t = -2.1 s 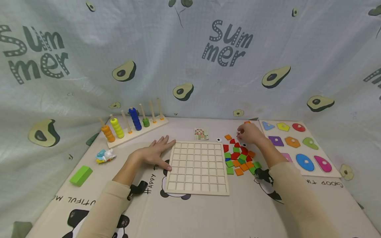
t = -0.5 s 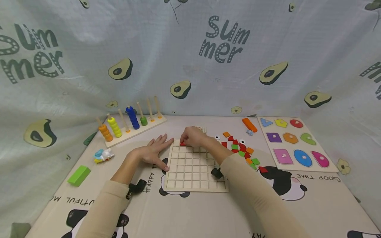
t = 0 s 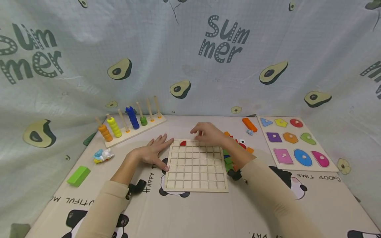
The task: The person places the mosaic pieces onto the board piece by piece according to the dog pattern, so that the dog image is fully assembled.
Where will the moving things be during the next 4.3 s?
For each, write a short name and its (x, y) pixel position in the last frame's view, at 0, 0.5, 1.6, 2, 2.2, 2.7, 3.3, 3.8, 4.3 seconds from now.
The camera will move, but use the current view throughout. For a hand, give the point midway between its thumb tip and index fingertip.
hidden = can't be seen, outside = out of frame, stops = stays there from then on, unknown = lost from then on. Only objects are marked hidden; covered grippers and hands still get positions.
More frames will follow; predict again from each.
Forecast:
orange square tile: (226, 134) (226, 134) (189, 141) stops
red quarter-circle tile: (231, 139) (231, 139) (231, 139) (231, 139) (231, 139) (231, 139) (231, 140) (231, 140) (197, 138)
right hand: (191, 136) (225, 132) (186, 140) (186, 143) (185, 144) (216, 132) (227, 140) (226, 140) (194, 139)

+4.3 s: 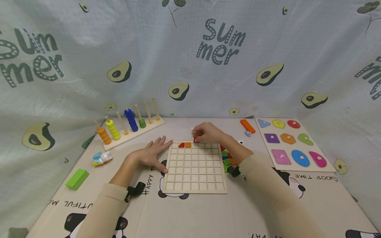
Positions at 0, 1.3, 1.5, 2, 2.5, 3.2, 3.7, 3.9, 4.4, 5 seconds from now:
red quarter-circle tile: (223, 145) (223, 145) (223, 145) (224, 145) (195, 139) (175, 151) stops
right hand: (193, 140) (218, 137) (219, 144) (220, 145) (192, 139) (172, 151) (173, 148) (185, 139) (212, 137) (210, 133)

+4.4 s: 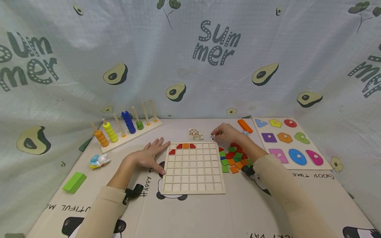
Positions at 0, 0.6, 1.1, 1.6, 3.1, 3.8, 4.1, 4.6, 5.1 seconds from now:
white eye tile: (213, 139) (211, 135) (184, 144) (179, 152) stops
red triangle tile: (221, 150) (221, 150) (221, 150) (221, 150) (221, 150) (214, 142) (189, 146) (185, 152) (185, 152)
right hand: (210, 137) (207, 134) (181, 142) (175, 150) (217, 147) (212, 141) (187, 146) (183, 151) (183, 153)

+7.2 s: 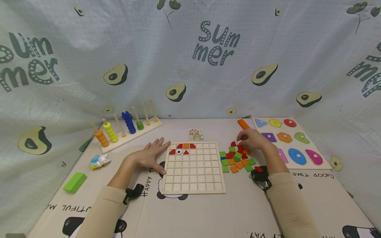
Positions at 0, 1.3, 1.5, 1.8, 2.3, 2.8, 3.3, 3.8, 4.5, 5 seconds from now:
white eye tile: (239, 142) (193, 151) stops
red quarter-circle tile: (233, 144) (233, 144) (233, 144) (233, 144) (233, 144) (234, 143) (222, 138) (198, 148) (199, 152) (199, 152)
right hand: (236, 143) (189, 151) (190, 151) (196, 144) (225, 137) (231, 143) (218, 136) (194, 148) (195, 152) (211, 139)

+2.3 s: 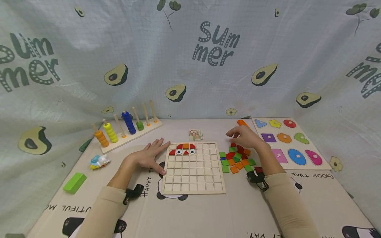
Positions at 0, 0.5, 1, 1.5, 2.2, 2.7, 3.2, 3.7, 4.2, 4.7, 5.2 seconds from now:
red quarter-circle tile: (233, 145) (234, 144) (222, 138) (198, 149) (199, 152) stops
green square tile: (232, 149) (232, 149) (232, 149) hidden hidden hidden (232, 149) (227, 143) (186, 145) (171, 157) (171, 158)
right hand: (225, 138) (231, 144) (218, 136) (194, 148) (195, 152) (211, 139) (228, 149) (223, 141) (185, 146) (169, 158) (171, 156)

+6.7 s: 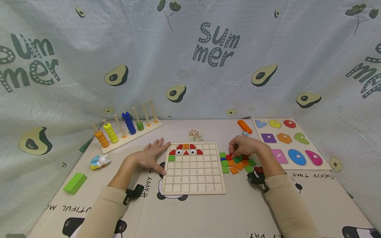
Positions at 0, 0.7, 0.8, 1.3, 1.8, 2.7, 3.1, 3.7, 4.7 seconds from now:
red quarter-circle tile: (230, 155) (229, 152) (225, 149) (182, 153) (179, 159) stops
red quarter-circle tile: (241, 148) (241, 148) (241, 148) (241, 148) (241, 148) (241, 148) (241, 148) (235, 143) (193, 157)
right hand: (229, 155) (225, 153) (219, 150) (180, 153) (175, 158) (212, 139) (233, 144) (230, 143) (189, 155)

